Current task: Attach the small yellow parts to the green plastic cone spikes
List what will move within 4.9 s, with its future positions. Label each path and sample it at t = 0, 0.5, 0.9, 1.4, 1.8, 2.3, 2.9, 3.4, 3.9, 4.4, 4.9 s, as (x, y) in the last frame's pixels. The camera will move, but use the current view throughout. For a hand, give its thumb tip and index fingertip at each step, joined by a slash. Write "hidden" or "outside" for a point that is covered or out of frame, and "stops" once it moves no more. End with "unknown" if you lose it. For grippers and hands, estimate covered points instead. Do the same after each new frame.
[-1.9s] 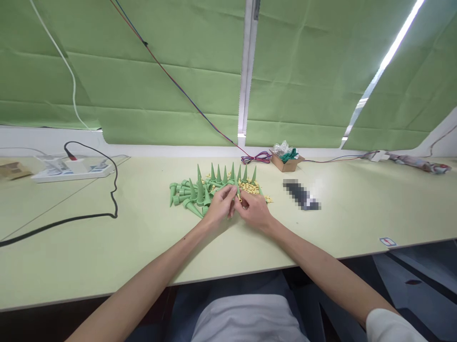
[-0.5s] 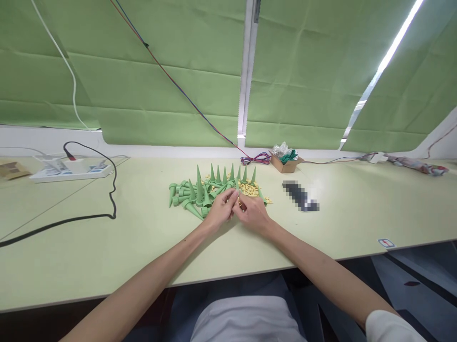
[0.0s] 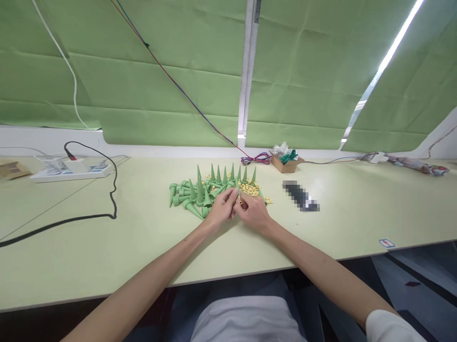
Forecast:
green plastic cone spike: (238, 196) (237, 194) hidden hidden hidden (238, 195) (237, 194) (238, 209) (237, 215) stops
left hand: (241, 189)/(240, 201) (238, 187)/(238, 201) (241, 189)/(241, 200) (242, 190)/(241, 200) (242, 189)/(241, 200) (240, 189)/(238, 201) (240, 188)/(239, 199) (240, 197)/(240, 189) (238, 204)/(242, 196) stops
right hand: (238, 200)/(242, 208) (239, 200)/(244, 208) (238, 200)/(243, 208) (237, 200)/(242, 208) (238, 201)/(243, 208) (238, 201)/(245, 208) (236, 196)/(248, 206) (250, 186)/(249, 187) (250, 194)/(245, 187) (248, 193)/(241, 186) (247, 194)/(242, 185)

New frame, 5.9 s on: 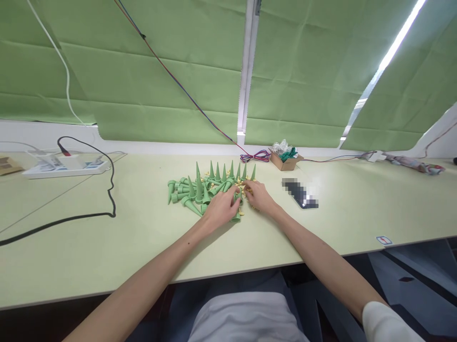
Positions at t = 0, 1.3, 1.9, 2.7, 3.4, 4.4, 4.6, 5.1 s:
green plastic cone spike: (236, 212) (236, 213) (235, 210) (235, 203) hidden (235, 200) (235, 199) (232, 193)
left hand: (239, 199)/(242, 196) (237, 197)/(240, 195) (234, 191)/(238, 187) (246, 201)/(239, 206) (245, 209)/(239, 213) (234, 187)/(236, 188) (237, 188)/(237, 187) (238, 194)/(238, 183)
right hand: (247, 191)/(241, 186) (244, 192)/(241, 191) (238, 188)/(236, 186) (244, 183)/(242, 184) (245, 183)/(241, 184) (244, 186)/(242, 190) stops

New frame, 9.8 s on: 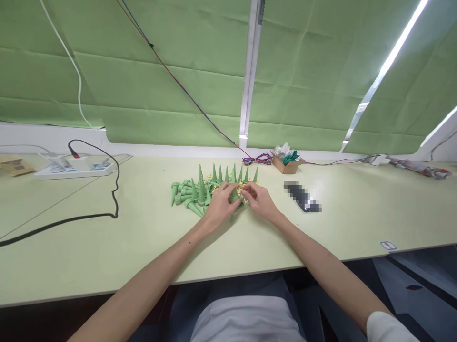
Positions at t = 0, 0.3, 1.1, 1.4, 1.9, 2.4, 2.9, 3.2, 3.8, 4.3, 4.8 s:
right hand: (242, 192)/(242, 193) (243, 191)/(244, 195) (245, 187)/(249, 198) (244, 187)/(249, 199) (244, 187)/(251, 200) (244, 186)/(253, 200) (244, 186)/(254, 199) (244, 186)/(254, 199) (238, 196)/(252, 204) (238, 200)/(252, 205) (238, 200)/(252, 206)

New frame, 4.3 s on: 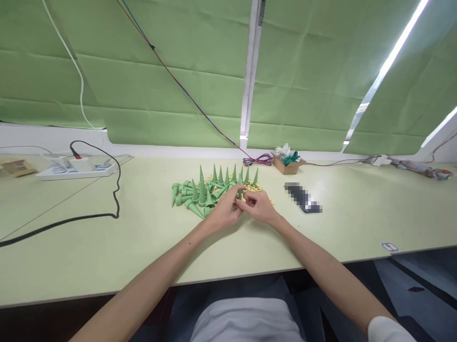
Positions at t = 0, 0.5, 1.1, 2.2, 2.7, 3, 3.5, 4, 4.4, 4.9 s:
green plastic cone spike: (240, 195) (241, 196) (243, 198) (243, 199) (252, 191) (252, 194) (253, 197) (249, 200) stops
left hand: (242, 206)/(248, 190) (243, 205)/(248, 194) (247, 206)/(248, 190) (251, 207)/(250, 191) (250, 203)/(245, 193) (249, 204)/(242, 212) (252, 208)/(243, 211) (246, 213)/(242, 215) stops
right hand: (238, 201)/(252, 206) (239, 200)/(252, 207) (252, 182)/(252, 190) (248, 186)/(255, 196) (256, 180)/(263, 192) (257, 179)/(264, 192) (254, 181)/(261, 193) (246, 186)/(256, 197) stops

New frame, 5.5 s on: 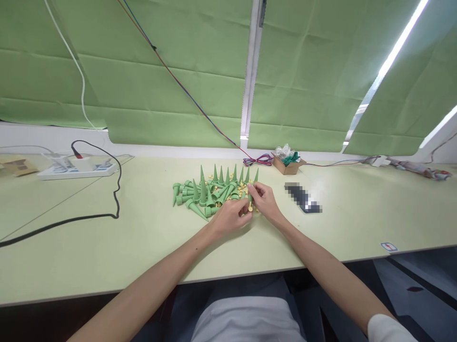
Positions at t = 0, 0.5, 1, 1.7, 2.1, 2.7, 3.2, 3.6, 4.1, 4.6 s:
green plastic cone spike: (250, 199) (251, 197) (247, 198) (248, 191) (237, 174) (226, 166) (225, 171) (226, 174) stops
left hand: (247, 212)/(242, 215) (254, 217)/(243, 222) (254, 219)/(243, 225) (254, 220)/(244, 227) (254, 220)/(244, 228) (255, 222)/(244, 230) stops
right hand: (248, 185)/(257, 197) (251, 182)/(260, 194) (247, 185)/(257, 195) (249, 179)/(254, 186) (238, 163)/(238, 167) (230, 157)/(227, 162) (228, 162)/(224, 166) (226, 163)/(226, 170) stops

